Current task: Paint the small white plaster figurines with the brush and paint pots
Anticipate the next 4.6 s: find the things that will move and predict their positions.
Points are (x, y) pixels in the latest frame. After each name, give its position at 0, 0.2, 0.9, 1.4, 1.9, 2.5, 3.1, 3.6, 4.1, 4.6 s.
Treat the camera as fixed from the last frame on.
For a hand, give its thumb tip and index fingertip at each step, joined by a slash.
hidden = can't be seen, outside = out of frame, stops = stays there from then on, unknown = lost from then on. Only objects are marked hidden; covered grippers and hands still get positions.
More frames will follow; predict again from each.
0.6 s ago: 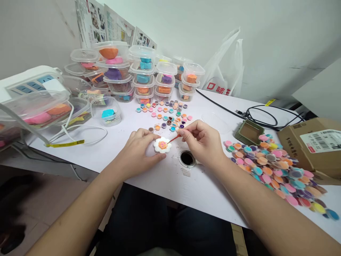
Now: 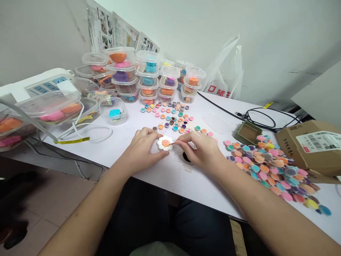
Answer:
thin red paintbrush: (176, 143) (176, 144) (182, 132) (183, 132) (184, 129) (172, 118) (168, 123) (170, 125) (171, 133) (171, 134)
left hand: (168, 152)/(164, 139) (167, 152)/(163, 138) outside outside outside (142, 129)/(142, 118) (157, 131)/(158, 127) (156, 132)/(158, 127) (152, 132)/(155, 123) (146, 132)/(154, 126)
right hand: (178, 143)/(180, 146) (176, 144)/(178, 148) (189, 130)/(191, 132) (188, 128)/(192, 132) (186, 121)/(191, 126) (172, 109)/(182, 114) (166, 117)/(174, 123) (169, 117)/(177, 123) (163, 128)/(175, 129) (165, 126)/(176, 128)

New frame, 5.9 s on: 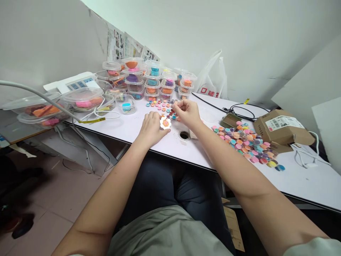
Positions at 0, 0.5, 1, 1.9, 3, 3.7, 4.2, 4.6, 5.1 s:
white plaster flower with orange center: (166, 123) (165, 123) (164, 123) (162, 123) (162, 124) (158, 121) stops
thin red paintbrush: (172, 111) (172, 110) (167, 111) (169, 114) (166, 113) (166, 111) (165, 117) (165, 116) (165, 119)
left hand: (168, 130)/(162, 120) (168, 130)/(162, 120) (169, 129)/(159, 121) (165, 129)/(160, 119) (166, 129)/(159, 119) (162, 127)/(156, 117) stops
right hand: (170, 105)/(177, 111) (172, 103)/(178, 109) (167, 106)/(172, 110) (169, 106)/(175, 111) (167, 109)/(170, 113) (171, 104)/(174, 108) (167, 112)/(171, 115) (167, 111)/(171, 115) (165, 116)/(168, 119)

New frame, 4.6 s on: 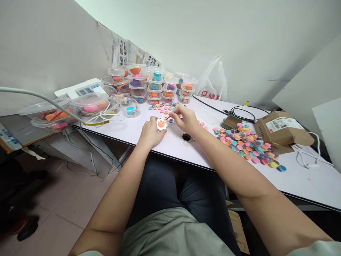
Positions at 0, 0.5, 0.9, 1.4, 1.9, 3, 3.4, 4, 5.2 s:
thin red paintbrush: (167, 118) (168, 121) (166, 121) (172, 115) (169, 114) (173, 121) (173, 120) (174, 120) (175, 114)
left hand: (165, 130)/(158, 119) (165, 129)/(158, 120) (165, 129)/(158, 120) (166, 129)/(159, 120) (172, 133)/(165, 127) (168, 132)/(165, 121) (168, 132)/(164, 121) (168, 132)/(162, 121) (169, 131)/(161, 125)
right hand: (170, 113)/(173, 117) (167, 119)/(171, 121) (167, 120)/(170, 122) (172, 110)/(176, 114) (170, 110)/(172, 113) (171, 114)/(177, 117) (173, 113)/(179, 116) (171, 114)/(179, 116) (174, 107)/(179, 114)

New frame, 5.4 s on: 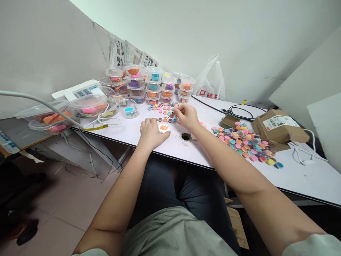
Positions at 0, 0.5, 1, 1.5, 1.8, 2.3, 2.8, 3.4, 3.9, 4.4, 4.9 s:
thin red paintbrush: (173, 113) (165, 117) (167, 117) (173, 117) (172, 117) (172, 116) (171, 119) (173, 117) (173, 117) (174, 116) (177, 115)
right hand: (171, 108)/(177, 113) (165, 114)/(168, 118) (168, 111)/(171, 118) (170, 110)/(176, 118) (172, 110)/(177, 118) (172, 111)/(176, 118) (170, 113)/(175, 120) (173, 111)/(177, 118) (173, 111)/(175, 118) (173, 111)/(176, 118) (177, 107)/(179, 116)

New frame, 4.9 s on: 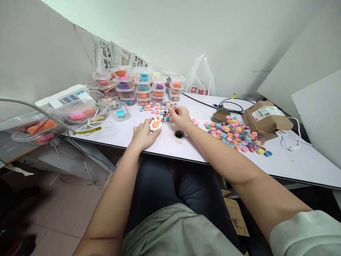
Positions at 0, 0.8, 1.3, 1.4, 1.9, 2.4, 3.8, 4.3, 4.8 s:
thin red paintbrush: (168, 114) (166, 113) (166, 112) (165, 112) (165, 112) (159, 115) (163, 118) stops
left hand: (159, 129)/(153, 121) (158, 129)/(152, 120) (158, 129)/(153, 120) (158, 129)/(153, 120) (161, 132)/(155, 123) (166, 134)/(158, 128) (162, 135)/(157, 123) stops
right hand: (167, 106)/(170, 115) (165, 105)/(169, 114) (166, 105)/(165, 113) (166, 106)/(165, 112) (165, 106)/(166, 113) (159, 111)/(160, 116) (162, 110)/(165, 117) stops

